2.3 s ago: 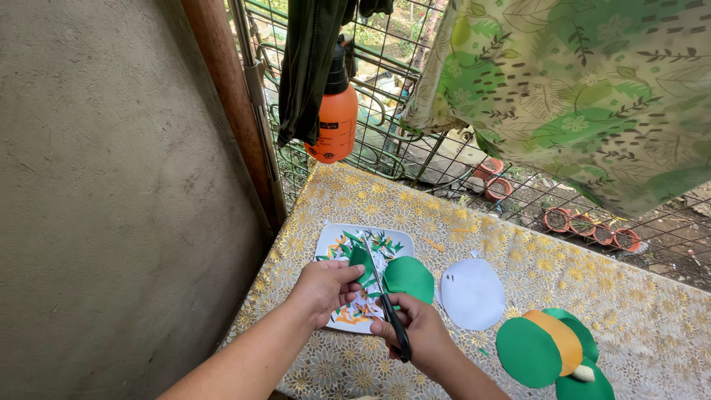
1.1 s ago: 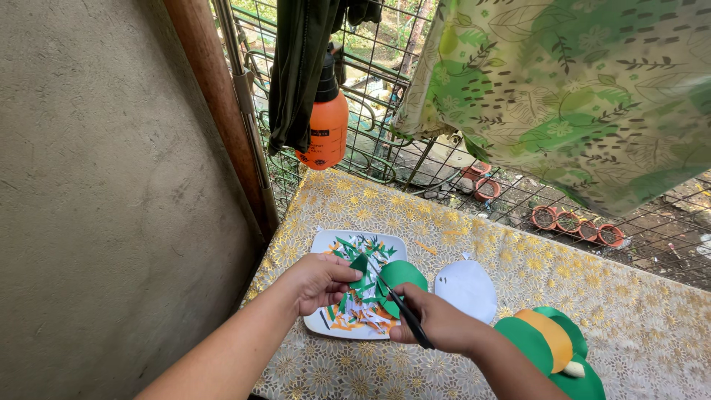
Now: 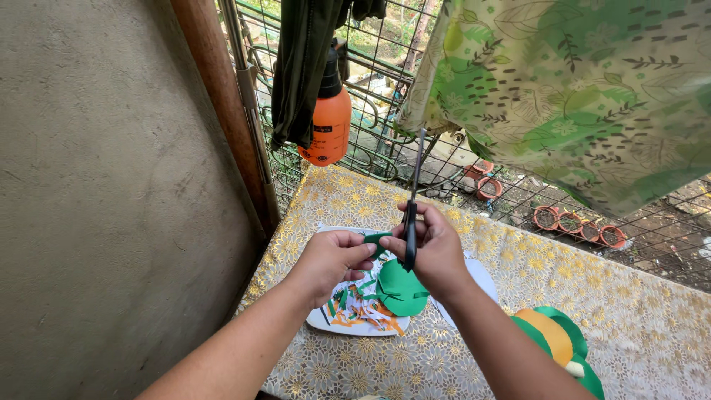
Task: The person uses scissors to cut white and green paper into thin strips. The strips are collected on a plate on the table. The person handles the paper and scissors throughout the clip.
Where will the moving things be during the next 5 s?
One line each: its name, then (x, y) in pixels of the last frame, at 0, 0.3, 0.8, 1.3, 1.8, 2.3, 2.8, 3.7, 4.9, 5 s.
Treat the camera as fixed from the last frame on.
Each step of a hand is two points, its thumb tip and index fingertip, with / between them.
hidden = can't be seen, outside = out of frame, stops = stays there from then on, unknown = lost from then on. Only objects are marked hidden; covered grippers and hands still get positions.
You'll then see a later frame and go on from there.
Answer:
black-handled scissors: (412, 208) (382, 293) (380, 285) (381, 287) (384, 297) (382, 295) (383, 297) (391, 297) (392, 311) (386, 307)
small green paper piece: (375, 241) (351, 236) (356, 251) (358, 252) (355, 252) (357, 255) (358, 248) (357, 262) (367, 258) (366, 260)
left hand: (370, 248)/(369, 250) (346, 244)/(347, 247) (353, 257)/(352, 258) (357, 258)/(354, 260) (355, 259)/(353, 261) (358, 260)/(355, 259) (357, 256)/(353, 254) (357, 263)/(344, 253) (361, 263)/(364, 267) (361, 266)/(364, 270)
right hand: (386, 242)/(401, 211) (364, 317)/(371, 295) (367, 309)/(372, 295) (366, 308)/(369, 298) (369, 322)/(375, 303) (367, 324)/(374, 307) (371, 323)/(375, 308) (369, 317)/(381, 299) (373, 334)/(381, 309) (371, 337)/(374, 310)

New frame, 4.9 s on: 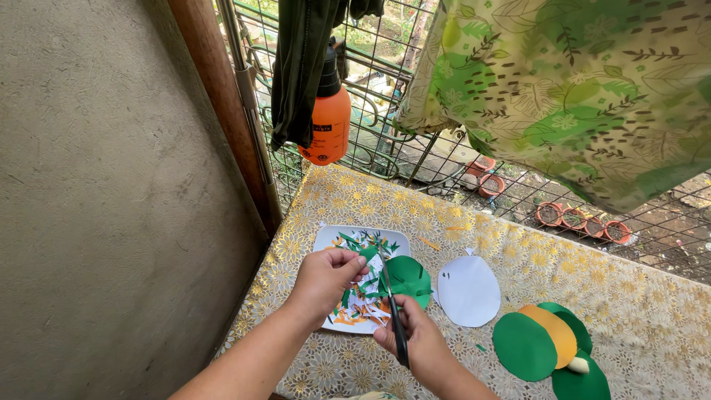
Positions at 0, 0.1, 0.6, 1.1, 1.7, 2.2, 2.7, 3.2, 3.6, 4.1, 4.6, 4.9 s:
black-handled scissors: (393, 308) (387, 304) (380, 303) (382, 302) (378, 301) (426, 294) (369, 302) (344, 279) (317, 281) (320, 283) (339, 263) (350, 268)
small green paper piece: (368, 254) (366, 257) (360, 258) (358, 264) (358, 265) hidden hidden hidden hidden hidden hidden hidden
green paper circle: (405, 282) (405, 282) (405, 282) (405, 282) (405, 282) (405, 282) (405, 282) (401, 288) (387, 265) (388, 251) (366, 225) (359, 215)
left hand: (362, 260)/(365, 264) (362, 263)/(364, 267) (358, 264)/(360, 269) (354, 266)/(356, 271) (359, 267)/(360, 273) (353, 277)/(344, 286) (372, 298)/(375, 306) (350, 269)/(361, 270) (325, 261)/(331, 271) (335, 255)/(346, 272) (348, 234)/(362, 233) (355, 238)/(364, 232)
right hand: (374, 331)/(382, 305) (373, 333)/(375, 307) (360, 331)/(371, 306) (362, 326)/(375, 307) (359, 330)/(375, 310) (409, 316)/(426, 298) (367, 336)/(375, 296) (422, 301)/(425, 299) (408, 265)/(410, 259) (410, 245)/(411, 243) (416, 242)/(426, 230) (354, 297)/(360, 254)

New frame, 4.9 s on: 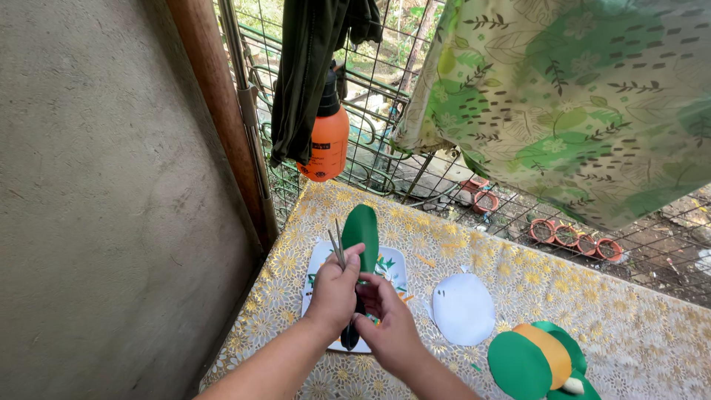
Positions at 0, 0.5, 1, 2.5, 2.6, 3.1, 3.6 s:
black-handled scissors: (348, 287) (406, 273) (433, 232) (435, 226) (422, 236) (438, 229) (436, 222)
green paper circle: (360, 238) (363, 212) (374, 258) (387, 243) (387, 229) (329, 228) (356, 238)
left hand: (354, 256)/(363, 250) (380, 241)/(362, 217) (364, 258)/(354, 216) (357, 248)/(350, 240) (345, 229)/(341, 247) (337, 231)/(340, 233) (373, 247)/(370, 248)
right hand: (352, 317)/(358, 273) (380, 283)/(399, 247) (418, 258)/(419, 231) (416, 253)/(428, 213) (415, 251)/(418, 220) (406, 247)/(424, 223) (393, 252)/(420, 217)

